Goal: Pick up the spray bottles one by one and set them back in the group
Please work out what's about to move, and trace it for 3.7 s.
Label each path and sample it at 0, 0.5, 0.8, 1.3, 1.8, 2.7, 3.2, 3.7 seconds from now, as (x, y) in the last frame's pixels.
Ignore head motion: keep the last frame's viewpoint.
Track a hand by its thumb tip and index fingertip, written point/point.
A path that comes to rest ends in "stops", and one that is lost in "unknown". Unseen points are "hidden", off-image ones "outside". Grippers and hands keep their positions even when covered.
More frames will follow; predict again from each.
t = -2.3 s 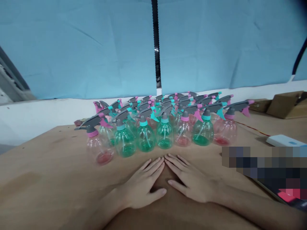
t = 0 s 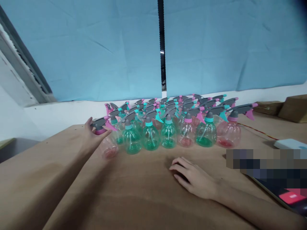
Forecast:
pink spray bottle: (105, 139) (135, 163) (166, 152) (166, 153) (158, 155) (160, 157) (159, 159) (159, 160)
left hand: (111, 128)/(94, 117) (140, 146)/(129, 131) (170, 138)/(153, 119) (170, 142)/(169, 134) (163, 145)/(165, 141) (163, 144)/(161, 147) (165, 148)/(164, 153) (164, 148)/(161, 153)
right hand: (178, 176)/(170, 173) (176, 178)/(169, 167) (173, 184)/(173, 153) (177, 172)/(174, 151) (178, 174)/(172, 157) (178, 174)/(170, 165) stops

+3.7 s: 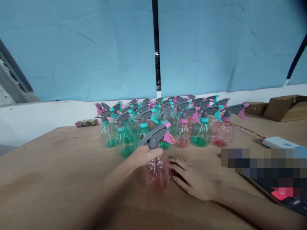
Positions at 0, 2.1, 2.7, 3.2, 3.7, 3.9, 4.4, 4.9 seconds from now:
pink spray bottle: (155, 164) (124, 178) (99, 146) (103, 144) stops
left hand: (160, 151)/(157, 157) (124, 164)/(126, 156) (104, 134)/(99, 133) unknown
right hand: (175, 178)/(165, 168) (174, 178)/(165, 167) (174, 178)/(165, 168) (174, 177)/(165, 167) (174, 175)/(166, 161) stops

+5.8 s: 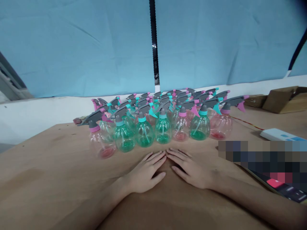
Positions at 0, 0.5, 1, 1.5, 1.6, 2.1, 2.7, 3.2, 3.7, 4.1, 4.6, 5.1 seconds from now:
green spray bottle: (124, 132) (124, 132) (124, 132) (124, 133) (124, 133) (127, 153) (159, 147) (156, 149) (160, 151) stops
left hand: (165, 174)/(167, 157) (165, 174)/(168, 157) (156, 160)/(162, 153) (122, 113)/(123, 106) (122, 113)/(124, 107) (125, 127)/(127, 120) (160, 128)/(149, 122) (162, 135)/(168, 130) (159, 133)/(167, 125) stops

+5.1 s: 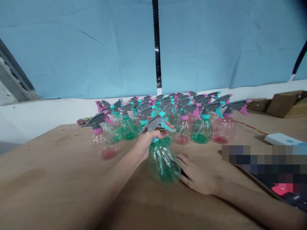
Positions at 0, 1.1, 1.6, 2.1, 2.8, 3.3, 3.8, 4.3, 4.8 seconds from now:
green spray bottle: (162, 154) (153, 161) (125, 146) (126, 137) (125, 132) stops
left hand: (163, 136)/(171, 128) (159, 143)/(166, 135) (129, 132)/(124, 125) (128, 126)/(122, 123) (129, 147)/(121, 136) (164, 169)/(165, 154) (163, 169)/(165, 157) stops

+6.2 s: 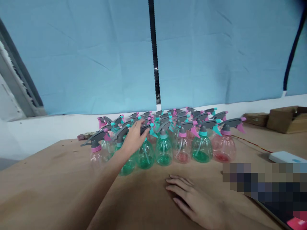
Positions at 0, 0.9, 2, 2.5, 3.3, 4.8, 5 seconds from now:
green spray bottle: (145, 149) (146, 185) (157, 178) (156, 178) (156, 177) (160, 180) (150, 168)
left hand: (147, 129)/(146, 122) (149, 159)/(139, 148) (159, 157)/(167, 149) (157, 157)/(163, 154) (157, 155)/(164, 150) (166, 172)/(160, 164) (155, 166)/(148, 155)

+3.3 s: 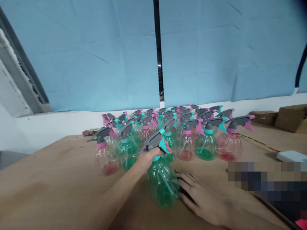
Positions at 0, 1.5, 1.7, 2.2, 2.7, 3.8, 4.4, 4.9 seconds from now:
green spray bottle: (161, 172) (165, 176) (156, 165) (151, 148) (151, 145) stops
left hand: (162, 152)/(169, 147) (171, 168)/(165, 160) (159, 162)/(152, 151) (151, 149)/(145, 137) (156, 161)/(157, 146) (174, 196)/(172, 174) stops
right hand: (182, 196)/(170, 183) (182, 194)/(173, 184) (182, 193)/(172, 183) (181, 193)/(172, 183) (182, 193)/(172, 182) (181, 193)/(172, 177) stops

